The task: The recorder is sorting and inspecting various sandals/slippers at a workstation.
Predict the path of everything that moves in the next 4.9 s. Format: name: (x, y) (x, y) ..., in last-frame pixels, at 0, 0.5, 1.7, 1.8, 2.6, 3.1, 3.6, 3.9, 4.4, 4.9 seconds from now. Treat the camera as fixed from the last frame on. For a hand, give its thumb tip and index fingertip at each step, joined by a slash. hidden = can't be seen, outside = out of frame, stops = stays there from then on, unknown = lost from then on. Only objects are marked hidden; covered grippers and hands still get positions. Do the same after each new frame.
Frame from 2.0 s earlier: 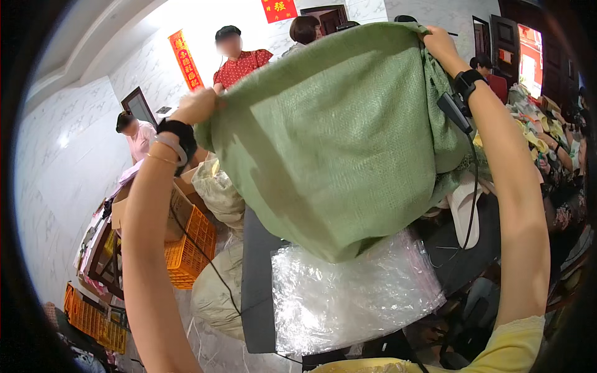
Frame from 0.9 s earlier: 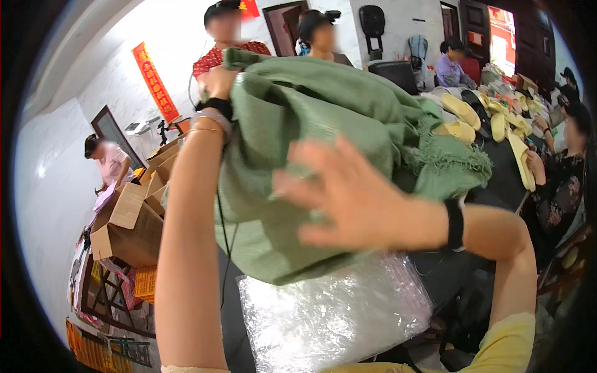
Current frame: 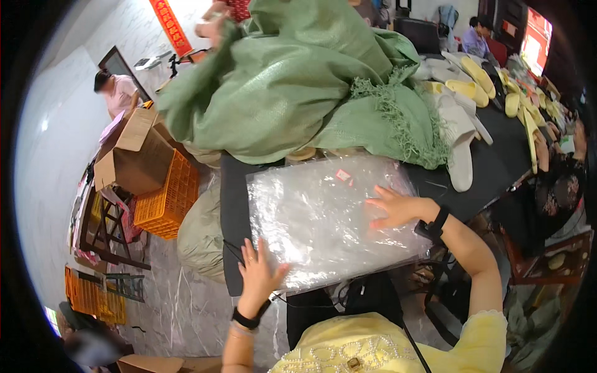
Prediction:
green woven sack: (294, 89) (294, 89) (291, 42) (295, 43) (295, 45) (190, 52) stops
bagged pair of yellow slippers: hidden hidden hidden hidden hidden (373, 111) (380, 97) (396, 113) (393, 108) (393, 130)
left hand: (288, 267)/(258, 240) (300, 258)/(272, 242) stops
right hand: (375, 229)/(370, 201) (308, 161)/(286, 124) (309, 117)/(301, 99) (311, 116)/(301, 99) (311, 129)/(303, 112) (340, 144)/(327, 120) (367, 124)/(350, 102) (378, 147)/(364, 131) (400, 116)/(398, 85) (387, 151)/(391, 115)

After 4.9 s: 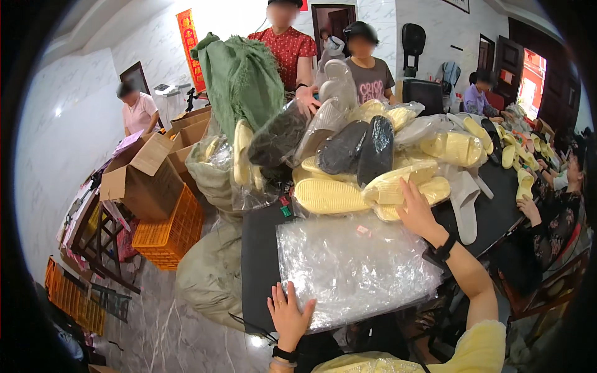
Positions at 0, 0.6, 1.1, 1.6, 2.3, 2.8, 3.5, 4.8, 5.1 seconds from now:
pair of black slippers: (277, 135) (277, 135) (277, 135) (277, 135) (275, 166) (220, 132) (342, 264) stops
clear plastic slipper bag: (277, 135) (277, 135) (277, 135) (277, 135) (273, 169) (218, 131) (336, 262) (342, 260) (342, 260)
bagged pair of yellow slippers: (328, 191) (328, 191) (328, 191) (328, 191) (328, 191) (328, 191) (328, 191) (315, 186) (323, 183)
right hand: (400, 208)/(405, 177) (396, 179)/(401, 164) (389, 271)/(384, 250) (385, 284)/(385, 270) (380, 285)/(380, 272) (379, 284)/(379, 271) (370, 296)/(375, 280) (341, 187)/(331, 180) (357, 160)/(347, 149)

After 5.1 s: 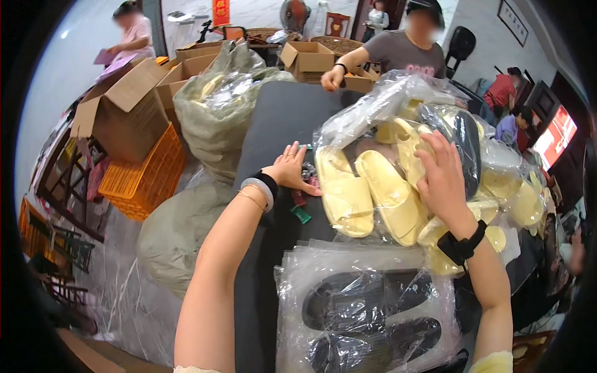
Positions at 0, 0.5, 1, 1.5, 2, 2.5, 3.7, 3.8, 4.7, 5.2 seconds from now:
small red and green wrapped candies: (304, 186) (298, 187) (293, 205) (296, 199) (294, 197) (249, 215) (425, 346) (419, 343) (426, 335) (462, 339)
left hand: (318, 197)/(303, 147) (310, 184)/(311, 162) (293, 229)/(288, 172) (305, 206)/(296, 193) (304, 201)/(291, 194) (266, 143)/(258, 160) (416, 318)/(422, 315) (410, 314)/(414, 311) (429, 327)/(429, 310) (474, 356)/(479, 328)
right hand: (427, 176)/(421, 155) (417, 183)/(410, 159) (401, 197)/(393, 172) (431, 293)/(435, 271) (445, 306)/(449, 290) (432, 328)/(430, 308) (437, 351)/(430, 344) (448, 334)/(432, 342) (434, 316)/(424, 317) (470, 321)/(467, 326)

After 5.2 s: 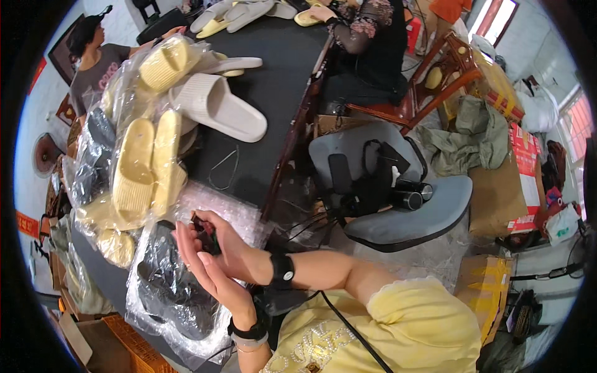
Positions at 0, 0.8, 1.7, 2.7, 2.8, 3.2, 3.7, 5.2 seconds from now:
small red and green wrapped candies: (205, 235) (193, 244) (370, 139) hidden hidden hidden hidden hidden
left hand: (196, 256)/(179, 228) (162, 253)/(174, 239) (178, 319)/(156, 319) (194, 331)/(178, 337) (196, 335)/(181, 340) (199, 336)/(183, 340) (203, 331)/(185, 334) (204, 339)/(184, 339)
right hand: (198, 213)/(193, 224) (181, 224)/(177, 230) (370, 131)/(369, 132) (358, 170)/(361, 169) (358, 170)/(360, 170) (362, 169)/(365, 169) (365, 136)/(370, 128) (183, 192)/(160, 190)

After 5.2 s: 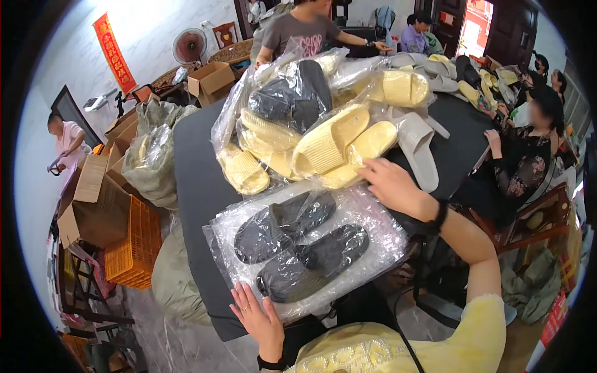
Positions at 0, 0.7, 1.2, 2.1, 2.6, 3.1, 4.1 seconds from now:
bagged pair of yellow slippers: (343, 145) (353, 120) (359, 134) (352, 132) (366, 140) stops
bagged pair of yellow slippers: (399, 89) (399, 89) (410, 84) (416, 102) stops
right hand: (371, 186)/(356, 170) (353, 157)/(346, 149) (440, 83)/(437, 73) (384, 123)/(382, 116) (400, 219)/(395, 216) (361, 253)/(364, 239) (476, 117)/(473, 118)

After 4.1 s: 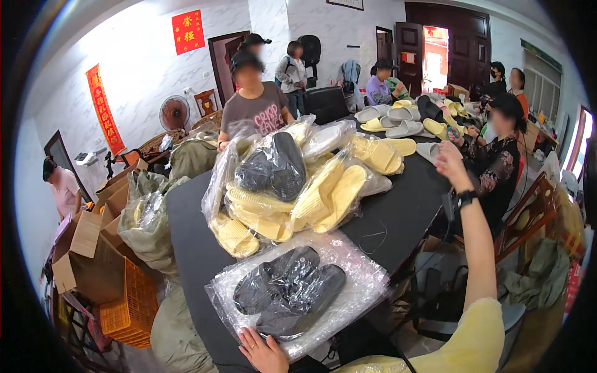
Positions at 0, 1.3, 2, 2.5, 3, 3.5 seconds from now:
right hand: (442, 151)/(440, 152) (361, 249)/(357, 219) (380, 242)/(376, 234) (332, 251)/(328, 237) (315, 222)/(319, 222) (334, 270)/(338, 261)

